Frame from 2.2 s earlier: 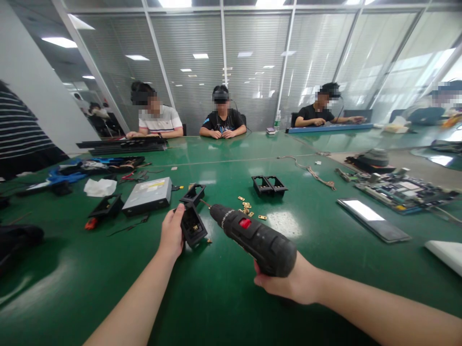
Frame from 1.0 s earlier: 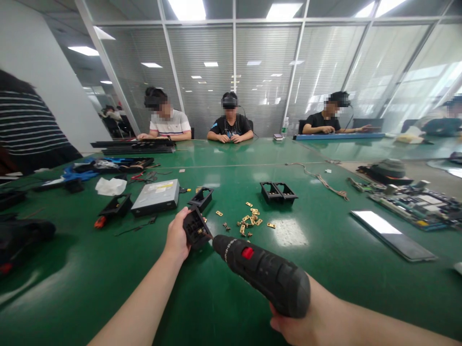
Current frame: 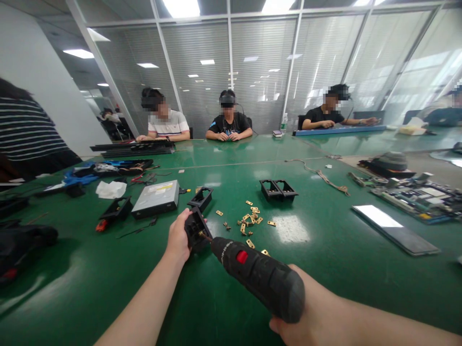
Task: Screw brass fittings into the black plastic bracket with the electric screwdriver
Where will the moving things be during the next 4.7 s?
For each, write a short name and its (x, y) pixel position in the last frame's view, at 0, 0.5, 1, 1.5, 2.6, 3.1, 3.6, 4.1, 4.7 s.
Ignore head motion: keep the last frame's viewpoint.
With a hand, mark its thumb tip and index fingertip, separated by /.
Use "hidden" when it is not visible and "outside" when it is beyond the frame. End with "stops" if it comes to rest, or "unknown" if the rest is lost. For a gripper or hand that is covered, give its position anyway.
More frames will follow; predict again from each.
black electric screwdriver: (256, 275) (255, 264) (255, 268) (256, 264) (255, 284) (255, 280) (254, 281) (253, 281) (252, 285)
right hand: (282, 338)/(278, 308) (277, 334)/(267, 308) (257, 341)/(257, 307) (254, 323)/(245, 288) outside/(234, 309) outside/(244, 313) outside/(244, 313) (260, 345)/(244, 303) outside/(251, 311)

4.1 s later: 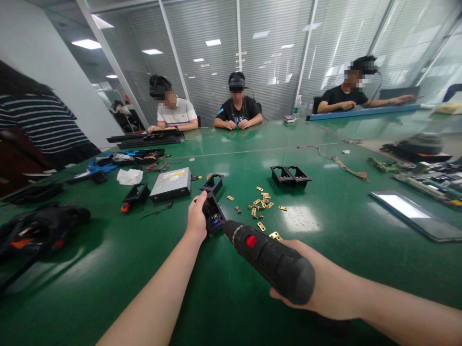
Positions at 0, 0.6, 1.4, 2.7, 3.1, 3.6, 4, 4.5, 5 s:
right hand: (271, 308)/(256, 275) (275, 319)/(263, 281) (273, 323)/(258, 283) (272, 313)/(270, 284) (268, 311)/(268, 284) (268, 310)/(269, 283) (271, 314)/(264, 287) (281, 323)/(267, 288) (277, 322)/(266, 285)

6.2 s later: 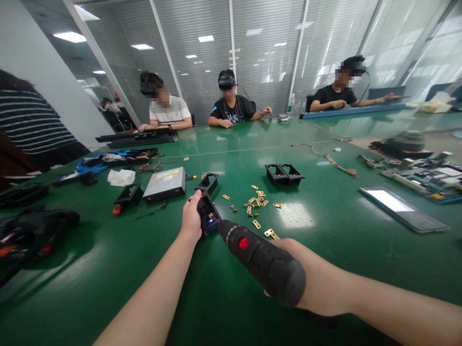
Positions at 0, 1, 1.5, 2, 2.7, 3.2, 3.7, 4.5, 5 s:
black electric screwdriver: (258, 259) (258, 261) (258, 260) (258, 256) (249, 262) (248, 264) (259, 255) (262, 252) (263, 246)
right hand: (266, 313)/(262, 282) (264, 315)/(259, 285) (266, 310)/(262, 283) (264, 313)/(260, 276) outside/(265, 298) (258, 345)/(260, 294) (277, 339)/(267, 284) (291, 336)/(264, 285) (286, 317)/(269, 282)

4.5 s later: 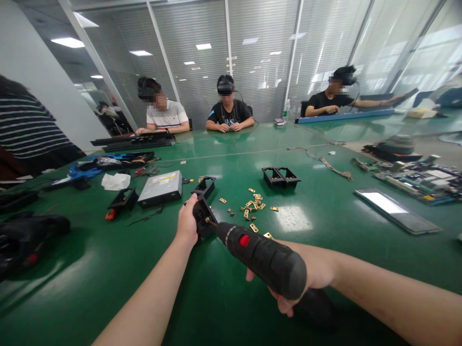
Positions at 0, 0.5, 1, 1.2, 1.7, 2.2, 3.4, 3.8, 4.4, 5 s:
black electric screwdriver: (259, 257) (261, 251) (259, 254) (259, 255) (264, 245) (255, 258) (257, 258) (262, 249) (262, 249) (259, 251)
right hand: (290, 345)/(262, 292) (285, 326)/(267, 289) unknown

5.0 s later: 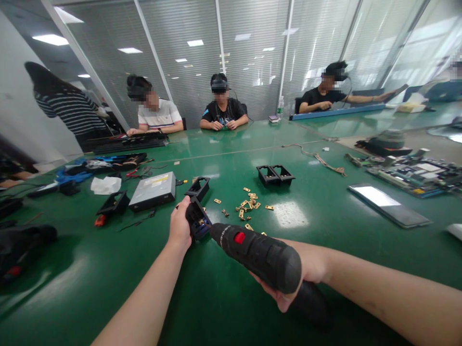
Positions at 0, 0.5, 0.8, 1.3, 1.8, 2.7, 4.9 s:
right hand: (283, 328)/(272, 292) (287, 328)/(268, 290) (285, 329)/(269, 292) (287, 335)/(268, 293) (287, 336)/(272, 293) (285, 335)/(266, 290) (285, 328)/(261, 287)

